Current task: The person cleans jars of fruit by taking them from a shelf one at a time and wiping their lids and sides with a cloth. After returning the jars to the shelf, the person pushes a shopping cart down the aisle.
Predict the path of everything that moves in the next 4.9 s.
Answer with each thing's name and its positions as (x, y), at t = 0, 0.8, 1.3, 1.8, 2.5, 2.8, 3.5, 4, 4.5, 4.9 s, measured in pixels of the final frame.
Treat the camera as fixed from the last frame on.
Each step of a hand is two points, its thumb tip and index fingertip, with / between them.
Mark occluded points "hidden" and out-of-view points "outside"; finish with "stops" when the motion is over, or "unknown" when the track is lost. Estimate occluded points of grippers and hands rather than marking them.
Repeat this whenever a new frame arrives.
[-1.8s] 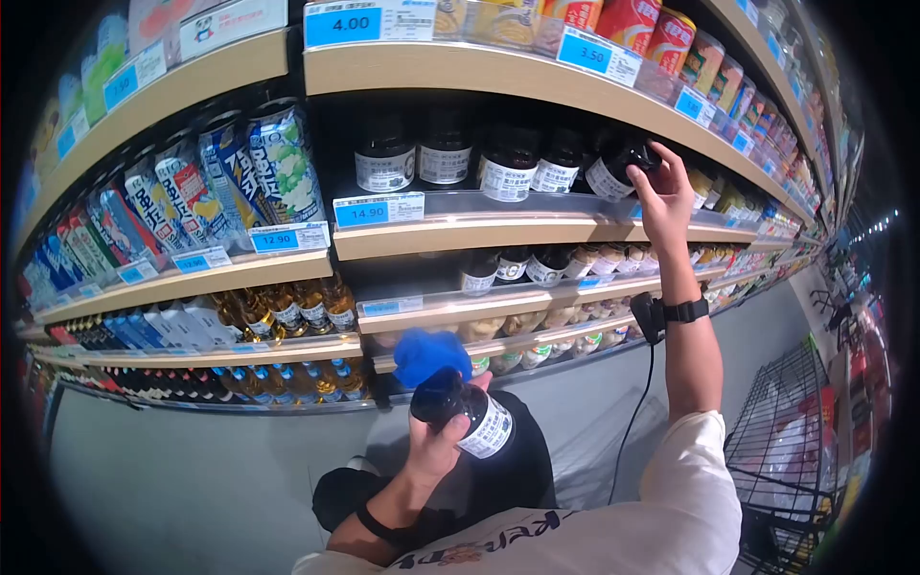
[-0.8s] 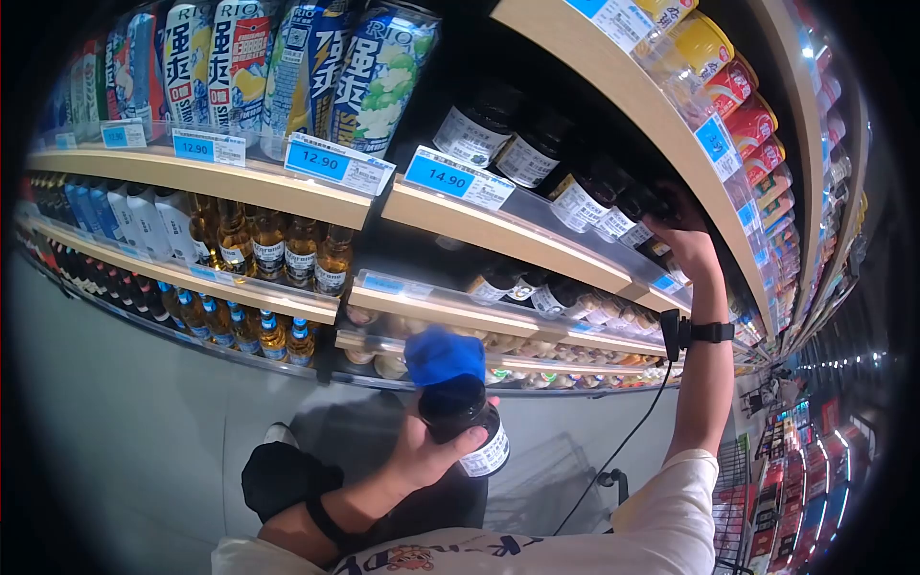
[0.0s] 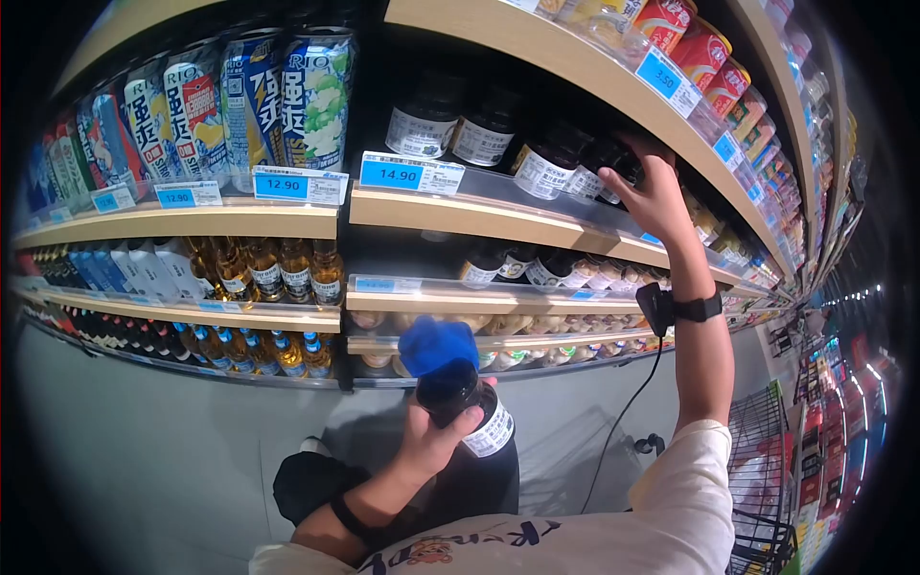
blue cloth: (437, 346) (424, 347) (419, 345) (469, 316) (530, 269) (456, 274) (384, 282) (398, 287) (447, 309) (505, 363)
dark fruit jar with white label: (469, 410) (462, 409) (460, 409) (498, 377) (640, 271) (646, 212) (632, 183) (606, 179) (602, 176) (594, 174)
dark fruit jar with white label: (594, 171) (586, 160) (585, 156) (583, 151) (583, 151) (583, 151) hidden hidden hidden hidden
left hand: (478, 410)/(473, 374) (468, 413)/(462, 373) (466, 412)/(460, 372) (534, 402)/(507, 335) (561, 344)/(552, 285) (492, 328)/(481, 281) (420, 327)/(412, 295) (432, 331)/(419, 294) (454, 335)/(458, 321) (490, 392)/(503, 386)
right hand: (605, 172)/(621, 132) (597, 156)/(594, 114) (594, 144)/(589, 101) (555, 411)/(552, 333) (702, 287)/(687, 230) (685, 246)/(701, 183) (647, 179)/(676, 169) (603, 152)/(624, 180) (617, 153)/(649, 140) (520, 365)/(514, 338)

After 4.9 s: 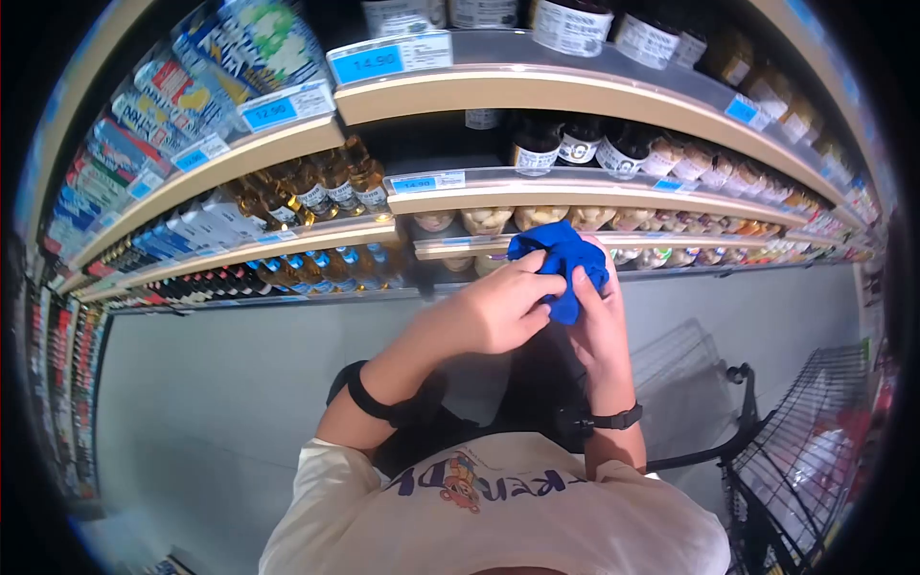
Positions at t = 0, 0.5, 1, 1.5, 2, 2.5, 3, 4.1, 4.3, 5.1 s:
blue cloth: (561, 264) (612, 294) (621, 300) (636, 285) (741, 228) (737, 196) (488, 33) (504, 64) (498, 69) (567, 292)
dark fruit jar with white label: (402, 14) (402, 14) (402, 14) (402, 14) (402, 14) (402, 14) outside outside hidden hidden
dark fruit jar with white label: (535, 145) (539, 144) (534, 143) (541, 161) (710, 119) outside (280, 5) outside outside (412, 4)
left hand: (540, 300)/(558, 293) (546, 153)/(500, 148) (553, 145)/(507, 167) (533, 185)/(543, 135) (713, 174)/(711, 57) (683, 82)/outside outside/(248, 0) outside (427, 13)/outside (501, 140)/(508, 131)
right hand: (577, 267)/(576, 234) (639, 295)/(626, 281) (644, 296)/(635, 282) (664, 286)/(654, 268) (715, 225)/(744, 201) (710, 208)/(730, 103) (443, 21)/outside (518, 82)/(466, 30) (520, 90)/(473, 34) (563, 285)/(566, 261)

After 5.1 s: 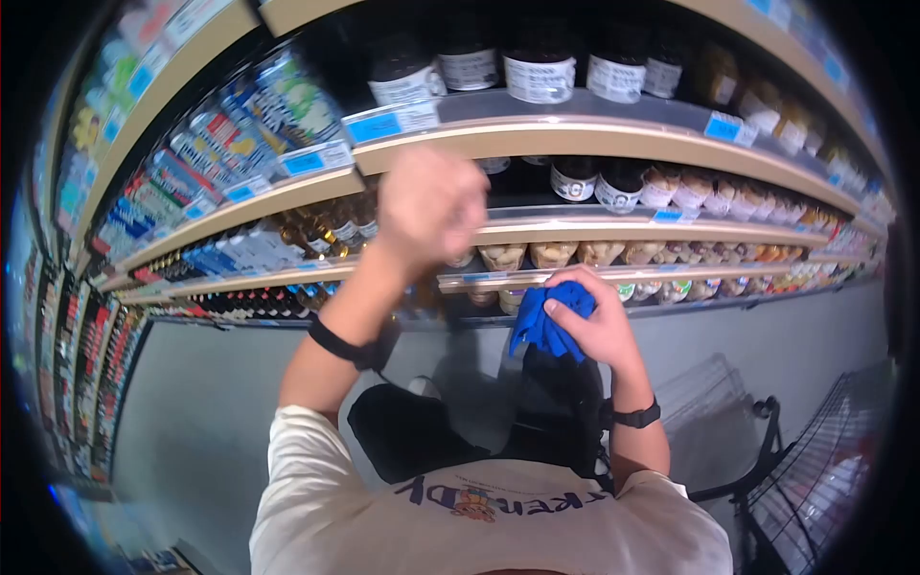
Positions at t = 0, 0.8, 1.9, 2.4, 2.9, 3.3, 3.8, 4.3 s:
blue cloth: (552, 318) (584, 354) (496, 322) (402, 349) (434, 304) (412, 361) (424, 306) (485, 315)
dark fruit jar with white label: (494, 164) (485, 161) (467, 343) (467, 324) (468, 307) (468, 293) (444, 321) (471, 347)
left hand: (473, 186)/(476, 179) (501, 167)/(482, 142) (483, 352)/(471, 298) (444, 391)/(449, 341) (485, 361)/(487, 308) (469, 320)/(476, 279) (470, 355)/(460, 287) (463, 398)/(462, 293)
right hand: (549, 311)/(552, 290) (593, 340)/(590, 319) (467, 327)/(480, 287) (397, 350)/(401, 318) (433, 320)/(426, 286) (414, 388)/(411, 359) (393, 351)/(416, 290) (490, 303)/(498, 271)

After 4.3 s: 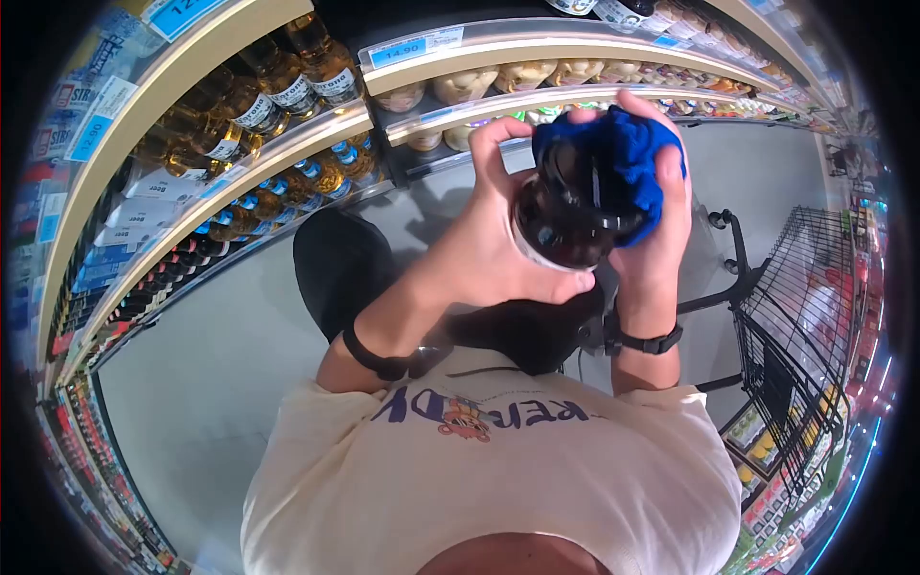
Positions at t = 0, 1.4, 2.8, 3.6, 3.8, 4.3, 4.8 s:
blue cloth: (621, 161) (582, 214) (593, 357) (634, 228) (644, 201) (630, 174) (616, 175)
dark fruit jar with white label: (575, 206) (538, 215) (586, 203) (448, 7) outside outside outside
left hand: (583, 277)/(530, 131) (531, 255)/(513, 150) (566, 210)/(550, 131) (492, 43)/outside (492, 32)/outside (458, 24)/outside (402, 12)/outside
right hand: (656, 147)/(609, 97) (554, 239)/(542, 158) (538, 425)/(550, 409) (616, 248)/(633, 211) (627, 218)/(645, 179) (609, 190)/(628, 151) (594, 189)/(611, 151)

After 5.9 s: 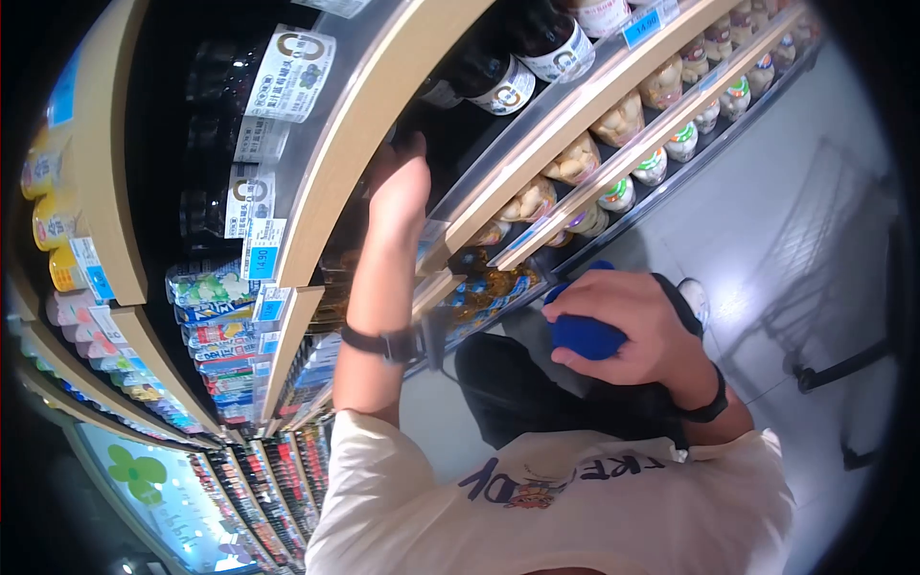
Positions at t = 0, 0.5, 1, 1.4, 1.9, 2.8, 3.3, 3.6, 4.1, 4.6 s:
blue cloth: (586, 331) (558, 347) (550, 360) (532, 388) (512, 420) (496, 426) (507, 320) (437, 369) (417, 392) (420, 367)
dark fruit jar with white label: (388, 144) hidden hidden hidden hidden hidden (388, 170) stops
dark fruit jar with white label: hidden hidden hidden hidden hidden (451, 145) (421, 233) (437, 309) (444, 385) (436, 406)
left hand: (416, 126)/(393, 109) (397, 46)/(376, 37) (367, 92)/(346, 72) (368, 87)/(349, 63) (378, 94)/(367, 67) (461, 151)/(455, 135) (460, 240)/(395, 194) (498, 333)/(453, 290) (487, 387)/(432, 342) (477, 393)/(413, 363)
right hand: (555, 356)/(557, 312) (538, 373)/(527, 335) (529, 382)/(515, 346) unknown

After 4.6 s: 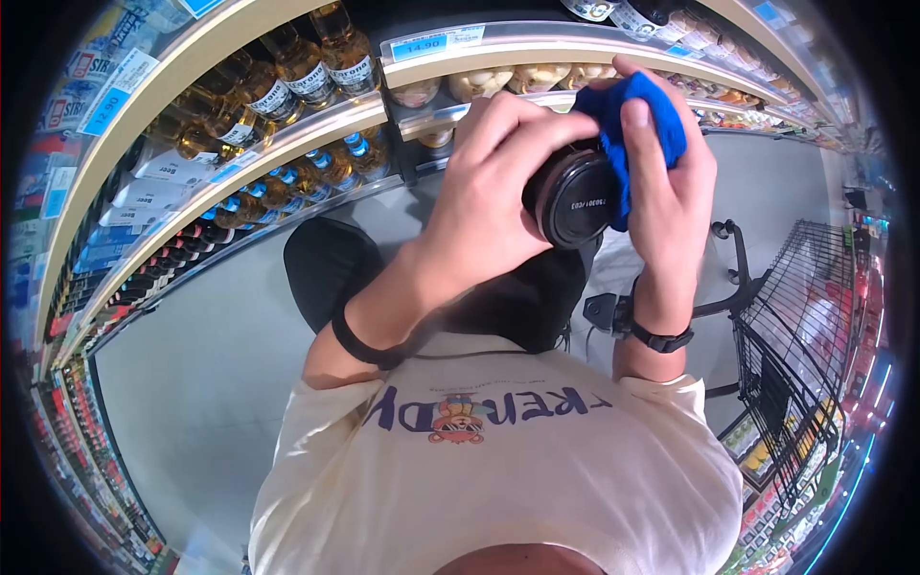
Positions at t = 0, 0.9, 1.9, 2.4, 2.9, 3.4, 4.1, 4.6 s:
blue cloth: (632, 132) (646, 286) (614, 121) (561, 58) (570, 65) (573, 90) (598, 94) (646, 133)
dark fruit jar with white label: (572, 196) hidden outside outside outside outside outside hidden
left hand: (577, 200)/(590, 127) (610, 223)/(586, 48) (503, 18)/outside outside outside outside outside outside
right hand: (606, 114)/(605, 78) (593, 398)/(612, 323) (600, 123)/(596, 91) (541, 62)/(544, 44) (560, 74)/(561, 49) (566, 102)/(568, 76) (597, 104)/(595, 81) (635, 138)/(645, 110)

